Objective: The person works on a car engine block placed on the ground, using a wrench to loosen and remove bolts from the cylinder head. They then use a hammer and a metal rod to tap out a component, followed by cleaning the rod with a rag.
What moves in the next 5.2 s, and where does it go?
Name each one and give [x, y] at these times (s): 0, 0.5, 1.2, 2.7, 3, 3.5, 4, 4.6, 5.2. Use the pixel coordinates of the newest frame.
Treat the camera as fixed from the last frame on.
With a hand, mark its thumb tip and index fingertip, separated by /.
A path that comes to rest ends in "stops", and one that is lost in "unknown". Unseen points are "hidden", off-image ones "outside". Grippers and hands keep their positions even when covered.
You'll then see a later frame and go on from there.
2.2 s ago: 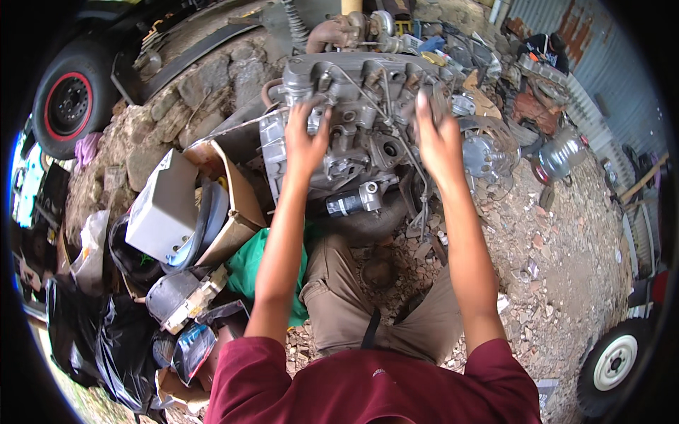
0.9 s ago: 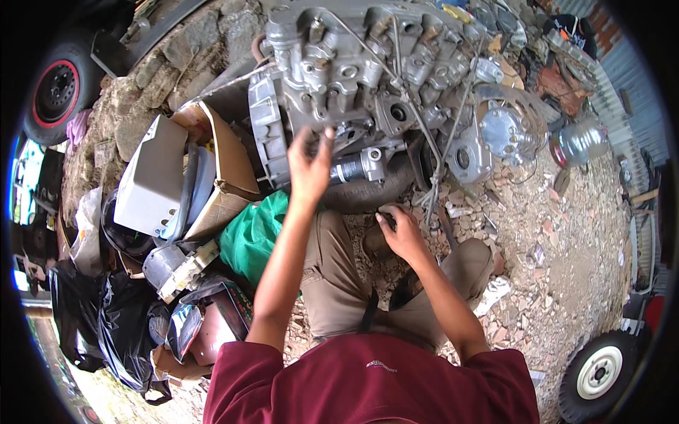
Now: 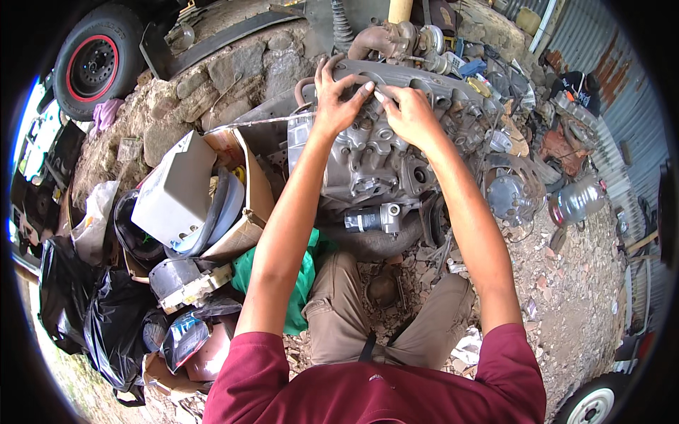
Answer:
left hand: [373, 91]/[365, 80] [366, 92]/[368, 84] [369, 97]/[370, 84] [350, 86]/[351, 81] [351, 86]/[352, 81] [368, 97]/[358, 88] [392, 113]/[408, 113] [400, 111]/[408, 113] [403, 110]/[412, 115]
right hand: [385, 98]/[381, 92] [376, 100]/[374, 81] [379, 94]/[384, 81] [382, 92]/[369, 82] [386, 92]/[372, 81] [396, 89]/[392, 75] [377, 91]/[369, 73] [370, 97]/[364, 79] [434, 35]/[429, 17]

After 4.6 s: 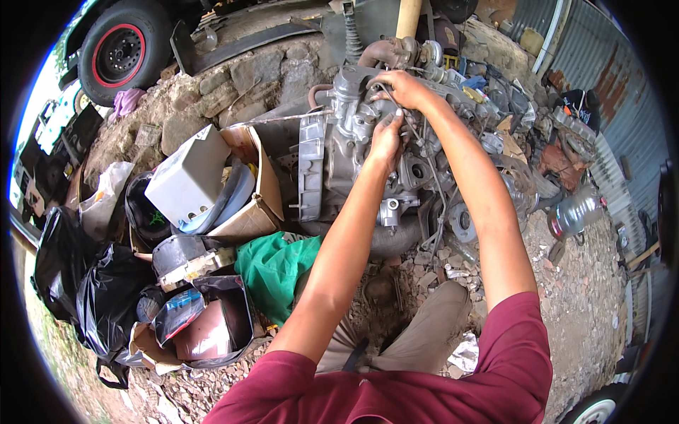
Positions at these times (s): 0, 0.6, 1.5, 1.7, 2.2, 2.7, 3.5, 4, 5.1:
cylindrical metal rod: hidden [412, 45] [457, 175] [447, 196] [409, 254] [374, 284] [367, 294] [392, 296] [388, 293]
small plastic bottle with blue cap: hidden hidden hidden hidden [463, 250] [463, 250] [460, 263] [422, 303] [413, 292]
left hand: [400, 110]/[406, 112] [402, 110]/[411, 115] [395, 156]/[401, 152] [424, 195]/[428, 187] [418, 239]/[419, 251] [396, 277]/[390, 280] [369, 282]/[377, 288] [393, 281]/[404, 286] [390, 280]/[399, 283]
right hand: [375, 98]/[369, 84] [428, 44]/[424, 30] [492, 184]/[495, 173] [479, 210]/[481, 199] [451, 298]/[460, 300] [429, 292]/[432, 286] [455, 276]/[465, 254] [431, 321]/[427, 292] [430, 299]/[419, 282]

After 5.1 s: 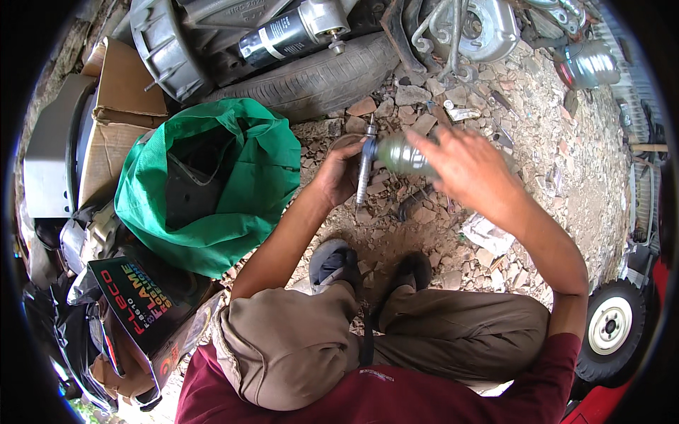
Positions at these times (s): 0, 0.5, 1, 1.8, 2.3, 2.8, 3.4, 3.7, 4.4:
small plastic bottle with blue cap: [412, 156] [410, 180] [425, 163] [416, 181] [397, 209] [398, 206] [412, 193] [417, 190] [441, 161]
left hand: [362, 139]/[380, 140] [366, 146]/[376, 151] [366, 145]/[377, 149] [363, 144]/[376, 151] [359, 142]/[383, 145] [353, 133]/[365, 144] [364, 137]/[370, 143] [364, 141]/[369, 143] [369, 142]/[382, 151]
right hand: [445, 164]/[417, 134] [445, 184]/[417, 146] [449, 194]/[432, 144] [442, 203]/[427, 153] [431, 219]/[410, 175] [433, 220]/[409, 174] [439, 217]/[416, 169] [439, 216]/[416, 167] [442, 194]/[450, 134]

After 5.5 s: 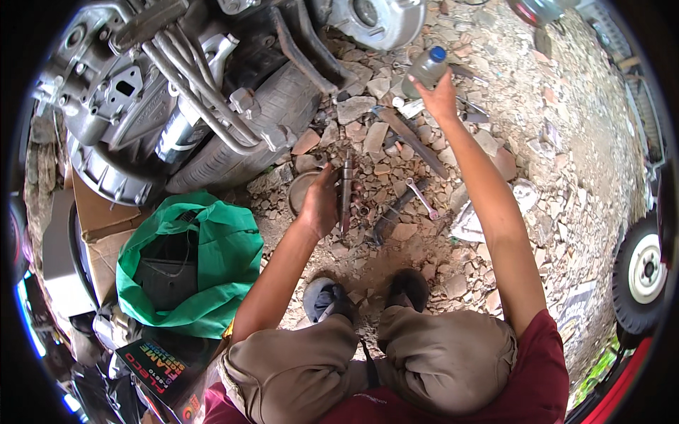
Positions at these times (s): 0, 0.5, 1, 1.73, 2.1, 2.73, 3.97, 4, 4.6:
cylindrical metal rod: [346, 191] [355, 194] [350, 202] [342, 204] [333, 209] [318, 198] [327, 197] [327, 199] [325, 218]
wooden-handled wire brush: [413, 142] [413, 142] [413, 142] [413, 136] [378, 189] [366, 198] [383, 196] [385, 199] [359, 212]
piece of blue string: [377, 110] [377, 110] [377, 110] [380, 111] [367, 192] hidden [362, 164] [361, 164] [325, 158]
left hand: [329, 163]/[354, 169] [340, 165]/[363, 170] [336, 174]/[357, 177] [336, 190]/[349, 193] [341, 214]/[343, 203] [326, 224]/[316, 193] [314, 210]/[334, 209] [316, 211]/[333, 211] [316, 218]/[326, 204]
right hand: [409, 79]/[437, 68] [417, 77]/[440, 64] [418, 78]/[442, 66] [426, 153]/[435, 145] [388, 208]/[404, 198] [384, 209]/[391, 197] [397, 205]/[406, 198] [393, 207]/[402, 200] [377, 208]/[386, 199]

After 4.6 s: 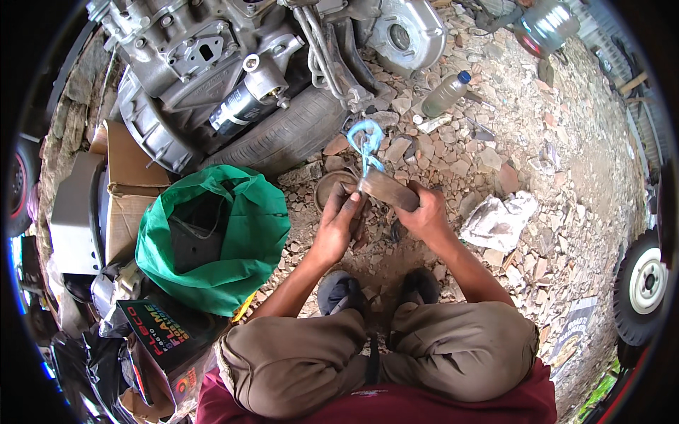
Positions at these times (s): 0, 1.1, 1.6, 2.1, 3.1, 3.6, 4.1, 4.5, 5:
cylindrical metal rod: [360, 195] [323, 187] [307, 180] [352, 197] [355, 179] [351, 188] [351, 198] [358, 195] [364, 197]
wooden-handled wire brush: [389, 192] [408, 193] [422, 183] [372, 187] [390, 194] [397, 188] [384, 185] [396, 185] [396, 174]
piece of blue string: [366, 143] [352, 183] [323, 182] stops
left hand: [353, 192]/[361, 185] [349, 191]/[338, 187] [323, 193]/[306, 177] [351, 193]/[354, 198] [349, 182]/[361, 192] [339, 182]/[359, 211] [340, 190]/[355, 222] [346, 197]/[354, 226] [351, 201]/[353, 232]
right hand: [399, 200]/[407, 193] [399, 213]/[401, 217] [410, 200]/[410, 203] [385, 210]/[392, 201] [396, 212]/[403, 199] [392, 210]/[398, 195] [383, 205]/[390, 193] [387, 211]/[394, 198] [393, 196]/[401, 185]

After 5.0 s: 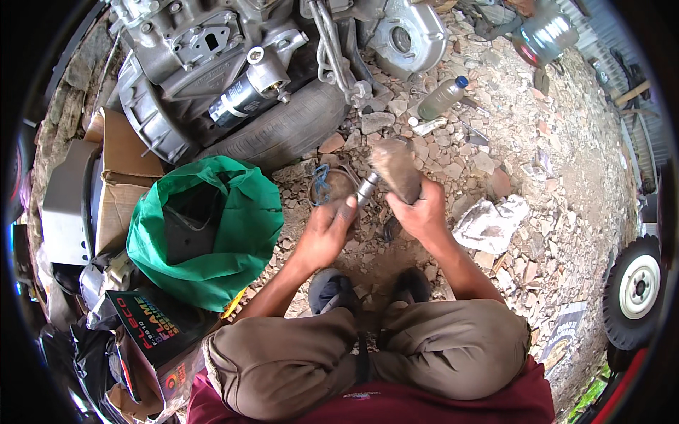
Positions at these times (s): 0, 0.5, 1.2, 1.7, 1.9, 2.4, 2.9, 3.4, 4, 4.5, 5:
cylindrical metal rod: [363, 193] [366, 190] [359, 218] [347, 190] [350, 198] [376, 200] [364, 184] [366, 185] [340, 175] [374, 208] [350, 176]
wooden-handled wire brush: [397, 171] [401, 177] [386, 197] [383, 192] [415, 160] [427, 142] [399, 184] [397, 183] [398, 183] [432, 162] [386, 196]
left hand: [350, 197]/[350, 228] [348, 196]/[349, 230] [351, 198]/[367, 219] [336, 188]/[349, 216] [341, 190]/[350, 217] [365, 208]/[375, 226] [344, 190]/[359, 219] [336, 191]/[350, 222] [317, 186]/[326, 217] [362, 206]/[372, 232] [331, 186]/[347, 215]
right hand: [390, 195]/[399, 184] [393, 194]/[400, 183] [387, 209]/[394, 202] [383, 207]/[391, 198] [388, 187]/[391, 198] [396, 169]/[396, 181] [385, 204]/[393, 193] [384, 200]/[393, 190] [397, 203]/[405, 197] [394, 184]/[390, 184] [396, 213]/[406, 205]

